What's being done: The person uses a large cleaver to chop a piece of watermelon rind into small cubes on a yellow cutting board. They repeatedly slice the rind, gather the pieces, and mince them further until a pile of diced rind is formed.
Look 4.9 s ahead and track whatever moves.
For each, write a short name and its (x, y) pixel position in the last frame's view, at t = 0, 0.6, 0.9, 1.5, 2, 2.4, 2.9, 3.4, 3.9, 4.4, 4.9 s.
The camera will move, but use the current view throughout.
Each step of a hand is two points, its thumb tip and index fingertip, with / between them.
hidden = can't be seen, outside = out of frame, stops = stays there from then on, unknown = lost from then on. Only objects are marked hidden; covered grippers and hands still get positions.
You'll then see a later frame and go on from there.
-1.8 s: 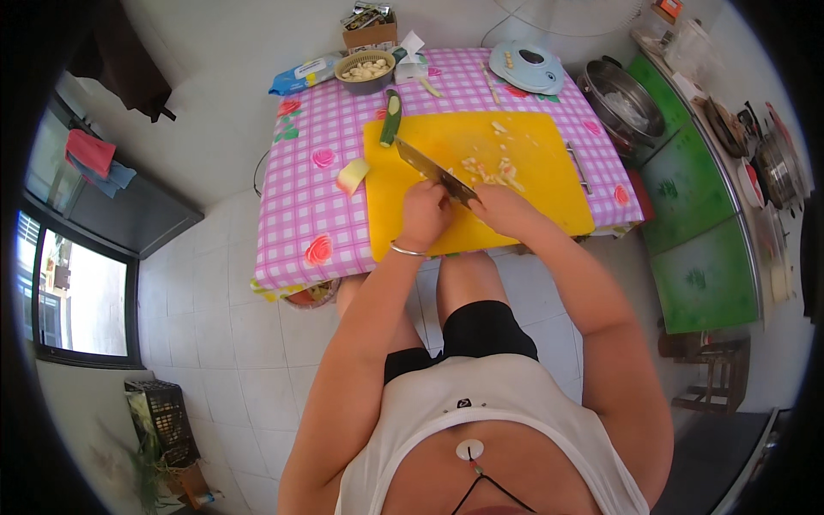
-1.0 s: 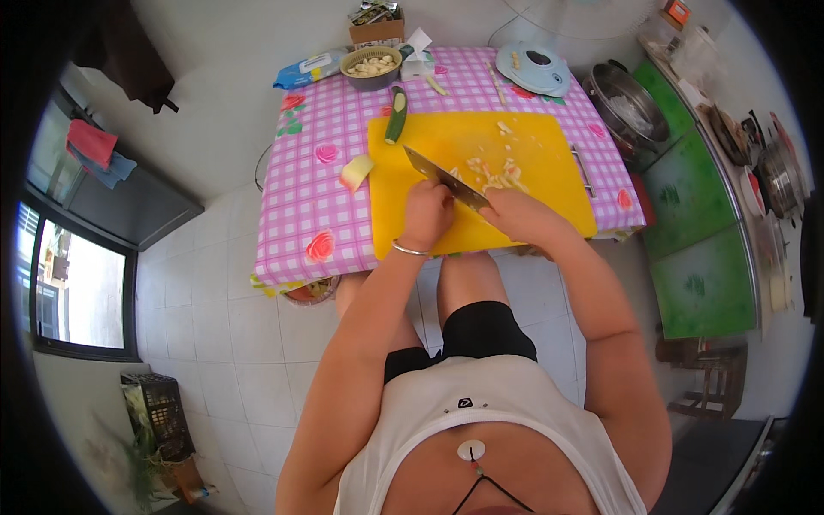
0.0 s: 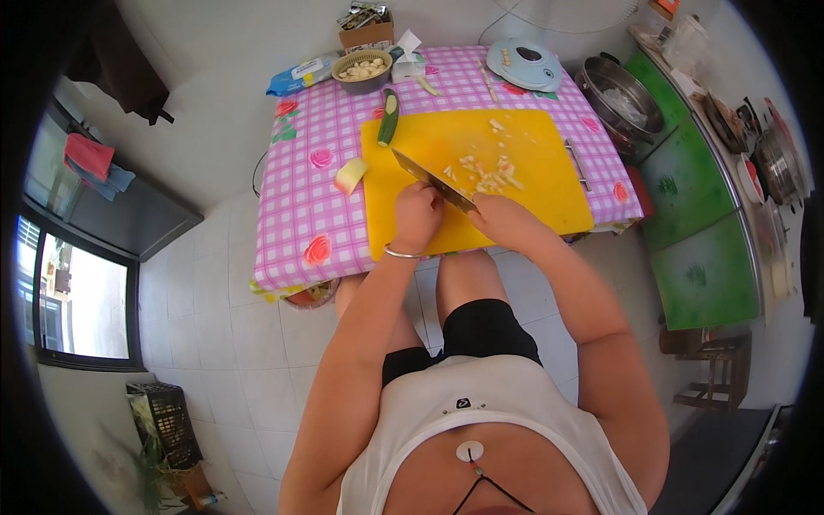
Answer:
left hand: (437, 200)/(437, 198) (432, 199)/(432, 198) (426, 196)/(423, 195) (426, 197)/(426, 195) (424, 197)/(424, 196) (425, 197)/(425, 197) (424, 197)/(425, 196) (421, 201)/(422, 198) (417, 200)/(418, 194) stops
right hand: (472, 216)/(480, 211) (467, 204)/(474, 204) (466, 202)/(475, 205) (468, 206)/(475, 206) (467, 204)/(473, 203) (464, 200)/(472, 203) (465, 201)/(472, 203) (467, 204)/(475, 205) (459, 206)/(466, 206) (453, 199)/(461, 200) (476, 203)/(484, 204)

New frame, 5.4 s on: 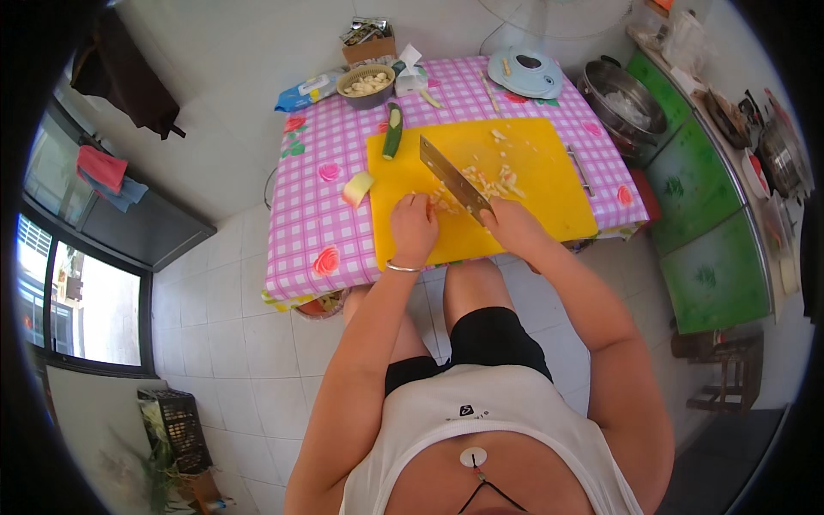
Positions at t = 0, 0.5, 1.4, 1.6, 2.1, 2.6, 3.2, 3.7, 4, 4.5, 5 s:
large cleaver with wooden handle: (461, 188) (466, 184) (463, 204) (451, 186) (460, 188) (472, 182) (536, 164) (579, 168) (547, 137) (525, 165) (515, 178)
right hand: (482, 212)/(492, 214) (488, 215)/(499, 219) (477, 221)/(486, 220) (475, 205)/(482, 208) (481, 220)/(492, 223) (491, 208)/(499, 213) (540, 185)/(540, 195) (578, 187)/(579, 190) (559, 164)/(560, 163) (543, 196)/(547, 194) (532, 212)/(539, 210)

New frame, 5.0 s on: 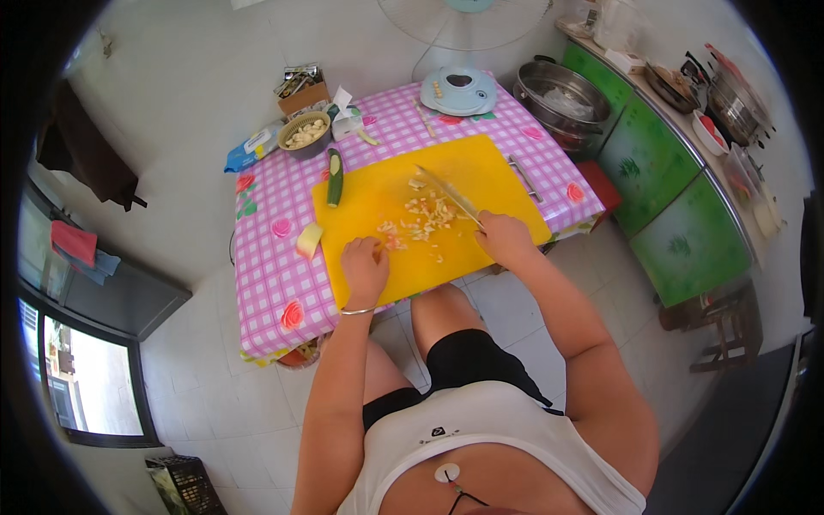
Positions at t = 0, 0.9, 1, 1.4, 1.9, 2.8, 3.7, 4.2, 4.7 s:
large cleaver with wooden handle: (460, 201) (435, 189) (446, 177) (424, 219) (438, 247) (495, 214) (485, 253) (527, 262) (442, 234)
pile of diced watermelon rind: (426, 216) (426, 216) (426, 216) (426, 216) (426, 216) (415, 223) (415, 223) (415, 223) (408, 224)
left hand: (381, 251)/(378, 245) (382, 251)/(380, 245) (383, 251)/(380, 244) (378, 248)/(367, 235) (462, 288)/(461, 219) (473, 284)/(466, 223) (401, 230)/(390, 216) (382, 254)/(368, 234) (383, 266)/(365, 243)
right hand: (482, 231)/(489, 228) (454, 219)/(460, 214) (460, 206)/(465, 202) (457, 237)/(460, 231) (475, 260)/(466, 249) (509, 248)/(509, 249) (512, 282)/(508, 281) (536, 282)/(536, 282) (441, 260)/(446, 259)

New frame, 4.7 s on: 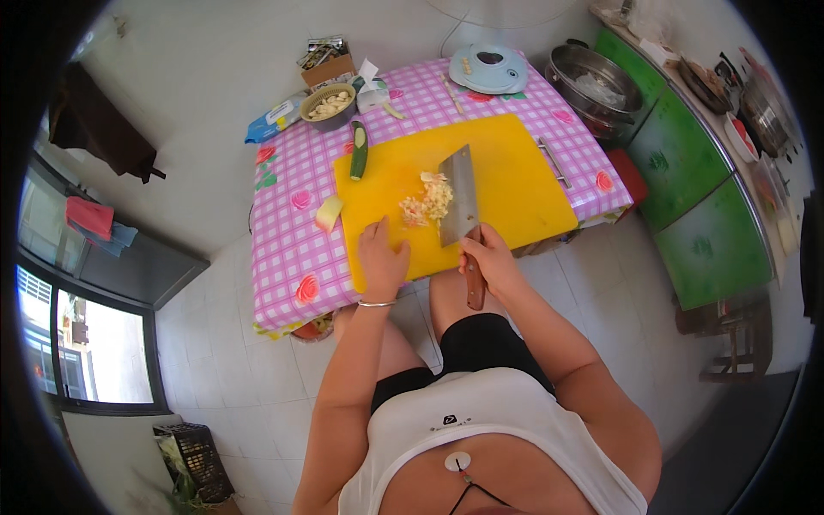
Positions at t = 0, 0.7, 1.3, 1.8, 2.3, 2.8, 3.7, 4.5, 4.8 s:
large cleaver with wooden handle: (463, 214) (449, 196) (458, 202) (459, 208) (435, 201) (442, 183) (425, 189) (438, 185) (432, 186)
pile of diced watermelon rind: (429, 201) (412, 186) (424, 191) stops
left hand: (401, 243)/(384, 218) (429, 211)/(427, 172) (424, 198)/(424, 163) (397, 234)/(390, 214) (379, 229)/(376, 224) (418, 241)/(408, 218) (406, 241)/(401, 222) stops
right hand: (462, 240)/(466, 240) (462, 228)/(463, 226) (474, 234)/(474, 230) (481, 245)/(479, 241) (458, 228)/(456, 225) (457, 221)/(450, 192) (433, 221)/(428, 191) (445, 213)/(441, 181) (439, 216)/(436, 185)

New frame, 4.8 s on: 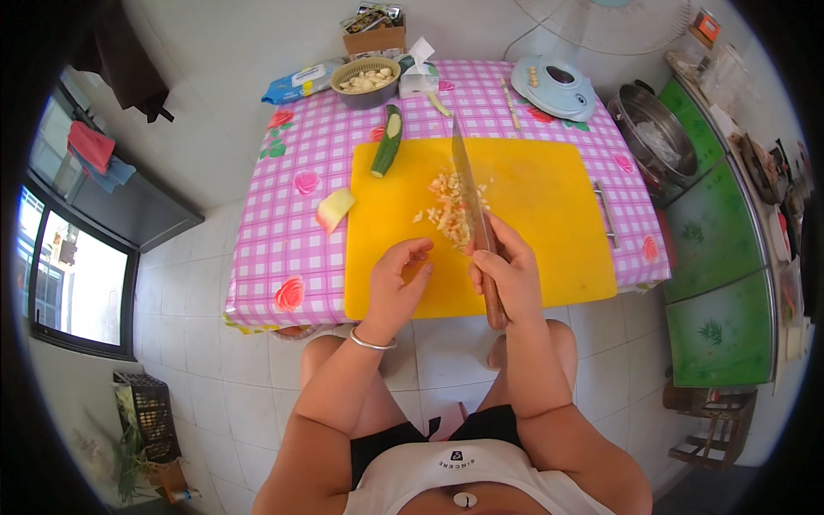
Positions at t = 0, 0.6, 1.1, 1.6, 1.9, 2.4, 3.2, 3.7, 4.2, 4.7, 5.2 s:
large cleaver with wooden handle: (474, 212) (465, 214) (455, 217) (469, 210) (464, 208) (454, 217) (461, 215) (484, 211) (471, 209) (459, 211) (460, 216)
right hand: (474, 253)/(478, 210) (469, 255)/(469, 213) (461, 261)/(459, 217) (472, 255)/(473, 211) (468, 257)/(469, 212) (456, 260)/(455, 218) (465, 259)/(464, 216) (483, 248)/(484, 207) (472, 249)/(475, 206) (462, 255)/(464, 210) (463, 256)/(462, 212)

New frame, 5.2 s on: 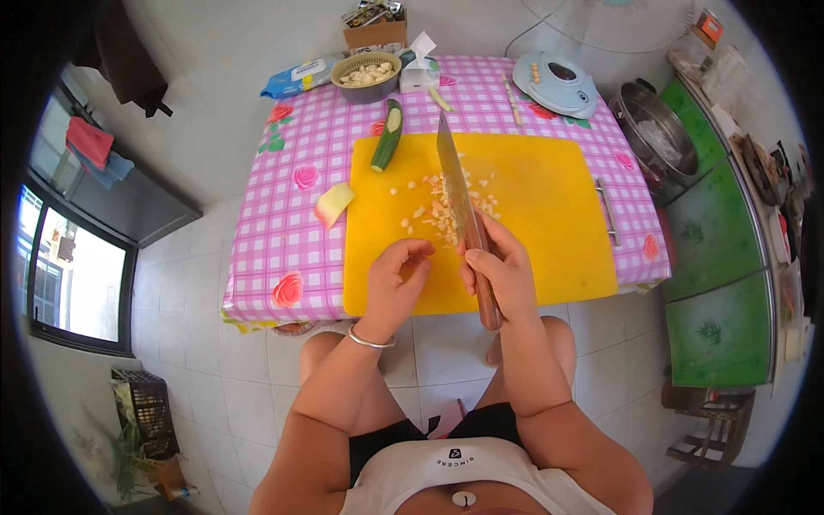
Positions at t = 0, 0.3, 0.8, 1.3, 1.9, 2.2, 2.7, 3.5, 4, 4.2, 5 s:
large cleaver with wooden handle: (463, 211) (458, 208) (454, 209) (455, 208) (452, 213) (449, 216) (438, 225) (483, 205) (485, 205) (479, 204) (473, 208)
right hand: (466, 252)/(466, 207) (462, 256)/(462, 209) (461, 253)/(459, 208) (463, 256)/(460, 211) (462, 258)/(457, 213) (459, 260)/(453, 217) (446, 265)/(443, 221) (484, 249)/(486, 204) (484, 243)/(487, 202) (486, 245)/(484, 203) (477, 254)/(476, 208)

